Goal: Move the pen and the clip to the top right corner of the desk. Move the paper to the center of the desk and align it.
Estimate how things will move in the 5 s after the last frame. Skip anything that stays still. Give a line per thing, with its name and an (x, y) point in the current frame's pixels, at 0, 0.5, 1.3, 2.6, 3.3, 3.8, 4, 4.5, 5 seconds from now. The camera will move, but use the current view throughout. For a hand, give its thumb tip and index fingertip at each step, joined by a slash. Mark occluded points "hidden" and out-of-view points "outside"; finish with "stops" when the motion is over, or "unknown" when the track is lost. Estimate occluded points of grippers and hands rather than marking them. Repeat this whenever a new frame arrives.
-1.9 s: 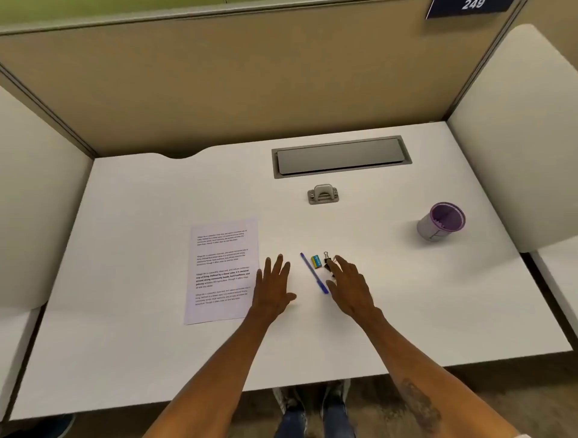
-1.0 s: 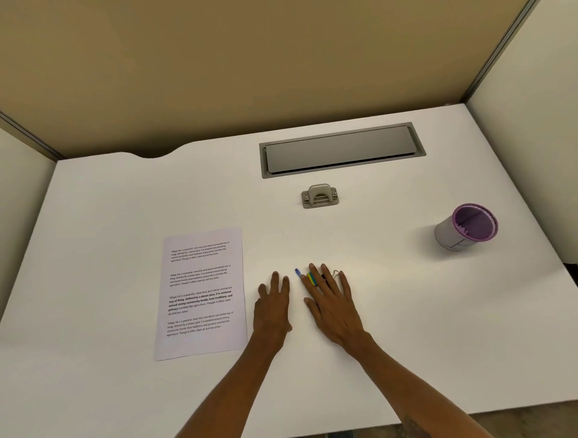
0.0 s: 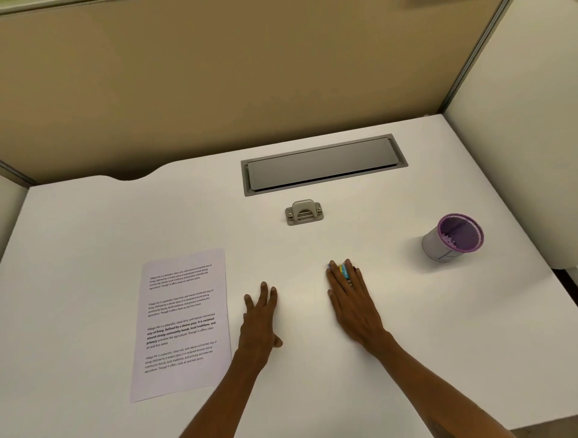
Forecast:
blue pen: hidden hidden hidden (415, 184) (411, 197) stops
bunch of black and colored binder clips: (346, 273) (380, 229) (412, 198) (422, 195) stops
stack of printed paper: (182, 321) (182, 321) (182, 321) (182, 321) (182, 321) (182, 321) (182, 321) (182, 321) (192, 316)
left hand: (277, 342)/(270, 287) (278, 320)/(270, 269) (279, 315)/(274, 265) (281, 314)/(275, 264) (279, 316)/(274, 267) (271, 322)/(278, 289) (270, 336)/(276, 307) (179, 341)/(181, 322) (137, 347)/(124, 334)
right hand: (334, 290)/(332, 269) (366, 241)/(368, 221) (387, 201)/(403, 189) (391, 205)/(407, 193) (350, 241)/(363, 221) (315, 287)/(324, 264) (304, 307)/(310, 284) (260, 327)/(257, 308) (236, 323)/(235, 311)

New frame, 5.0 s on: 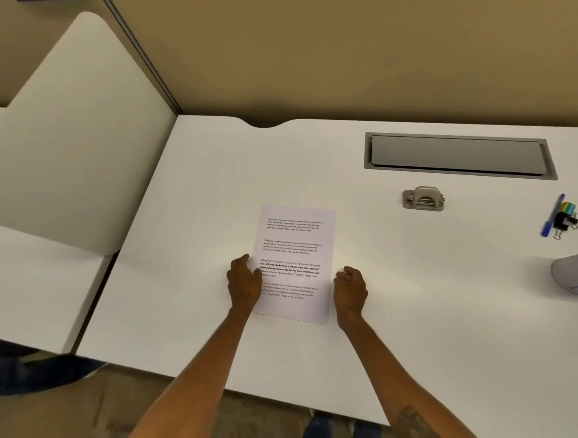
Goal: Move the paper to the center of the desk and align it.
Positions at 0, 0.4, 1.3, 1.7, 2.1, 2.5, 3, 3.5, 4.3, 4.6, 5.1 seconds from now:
stack of printed paper: (294, 262) (293, 262) (313, 271) (337, 274) (349, 280) (353, 278) (353, 272) (375, 287) (385, 295) stops
left hand: (258, 271)/(247, 258) (257, 265)/(245, 254) (288, 277)/(272, 266) (300, 278)/(287, 269) (317, 283)/(313, 279) (325, 286)/(321, 278) (336, 294)/(329, 285) (293, 264)/(314, 268) (336, 283)/(333, 271) (337, 285)/(326, 264) (330, 282)/(329, 263)
right hand: (343, 280)/(341, 270) (339, 277)/(338, 267) (348, 289)/(350, 271) (371, 298)/(375, 276) (388, 299)/(391, 280) (391, 293)/(399, 270) (394, 315)/(393, 306) (426, 311)/(425, 296) (442, 296)/(443, 287) (446, 290)/(451, 276) (450, 285)/(456, 271)

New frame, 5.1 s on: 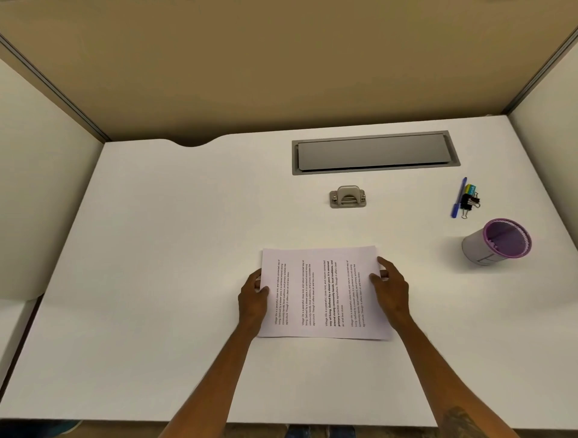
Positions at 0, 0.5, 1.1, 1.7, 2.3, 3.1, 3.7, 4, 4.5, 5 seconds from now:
stack of printed paper: (322, 292) (323, 287) (325, 278) (304, 274) (302, 272) (322, 270) (341, 274) (345, 267) (350, 256) (353, 242)
left hand: (264, 291)/(263, 272) (268, 282)/(265, 267) (287, 286)/(288, 286) (280, 288)/(276, 283) (278, 292)/(274, 284) (271, 277)/(284, 277) (283, 259)/(287, 254) (286, 254)/(283, 248) (291, 247)/(288, 244) (296, 235)/(292, 232)
right hand: (374, 275)/(379, 261) (373, 271)/(376, 263) (369, 295)/(373, 289) (355, 289)/(353, 276) (347, 295)/(349, 272) (365, 298)/(366, 285) (397, 267)/(393, 259) (403, 265)/(406, 253) (404, 250)/(408, 240) (405, 236)/(407, 226)

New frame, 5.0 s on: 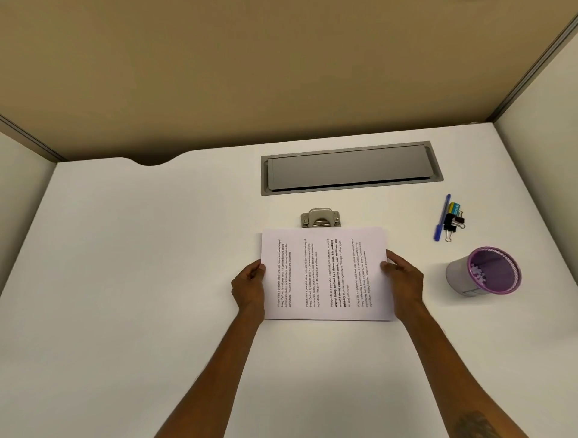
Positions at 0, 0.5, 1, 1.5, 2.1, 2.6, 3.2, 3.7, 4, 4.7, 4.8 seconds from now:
stack of printed paper: (326, 273) (326, 273) (325, 275) (324, 271) (324, 274) (323, 270) (321, 262) stops
left hand: (262, 267)/(259, 263) (263, 268)/(259, 261) (262, 270)/(257, 259) (261, 266)/(255, 255) (260, 267)/(256, 255) (261, 263)/(257, 251) (259, 254)/(256, 245) (261, 253)/(256, 243) (260, 254)/(257, 245) (265, 257)/(258, 248) (266, 258)/(259, 247)
right hand: (383, 265)/(385, 253) (384, 263)/(388, 250) (384, 262)/(386, 248) (382, 260)/(384, 246) (381, 262)/(384, 248) (381, 259)/(383, 246) (378, 253)/(382, 240) (382, 249)/(383, 238) (381, 248)/(384, 238) (367, 237)/(377, 229) (353, 230)/(362, 218)

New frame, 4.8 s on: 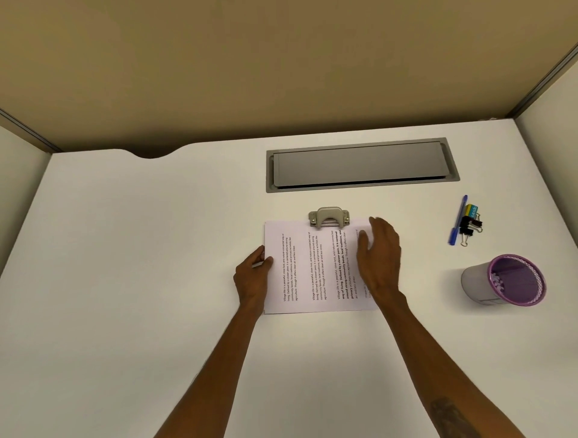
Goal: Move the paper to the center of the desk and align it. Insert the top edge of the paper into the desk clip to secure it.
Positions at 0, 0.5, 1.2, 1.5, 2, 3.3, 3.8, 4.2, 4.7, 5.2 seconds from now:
stack of printed paper: (329, 266) (329, 264) (329, 263) (328, 263) (329, 263) (326, 266) (327, 265) (328, 265) (325, 287) (320, 317)
left hand: (271, 261)/(263, 249) (269, 263)/(263, 249) (268, 263)/(262, 249) (268, 262)/(261, 249) (268, 262)/(262, 248) (265, 263)/(261, 250) (263, 266)/(259, 251) (264, 264)/(259, 251) (257, 282)/(256, 269) (231, 306)/(250, 317)
right hand: (365, 233)/(375, 219) (311, 187)/(318, 174) (302, 192)/(311, 173) (300, 192)/(310, 173) (301, 193)/(311, 172) (384, 251)/(393, 248) (388, 255)/(394, 248) (392, 255)/(394, 245) (388, 282)/(390, 271) (387, 324)/(390, 309)

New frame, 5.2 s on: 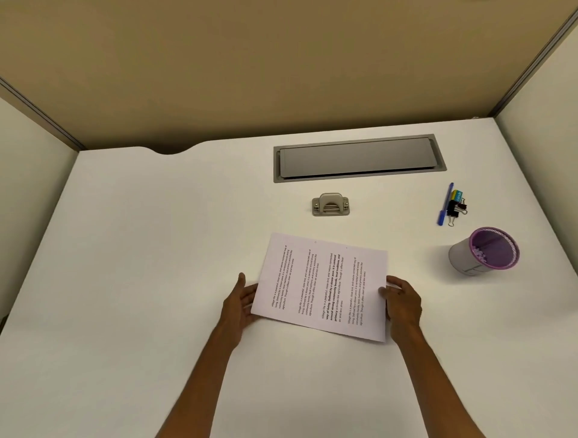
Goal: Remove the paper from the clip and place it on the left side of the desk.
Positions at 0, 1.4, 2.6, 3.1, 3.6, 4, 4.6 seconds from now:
stack of printed paper: (323, 286) (292, 274) (309, 261) (300, 260) (304, 270) (306, 275) (281, 265)
left hand: (245, 275)/(261, 288) (260, 276)/(257, 264) (274, 271)/(272, 258) (270, 269)/(265, 256) (272, 276)/(269, 263) (279, 283)/(273, 267) (260, 259)/(258, 256)
right hand: (383, 292)/(386, 279) (325, 266)/(324, 268) (340, 275)/(342, 263) (340, 272)/(338, 261) (334, 279)/(340, 261) (329, 285)/(335, 270) (303, 261)/(308, 255)

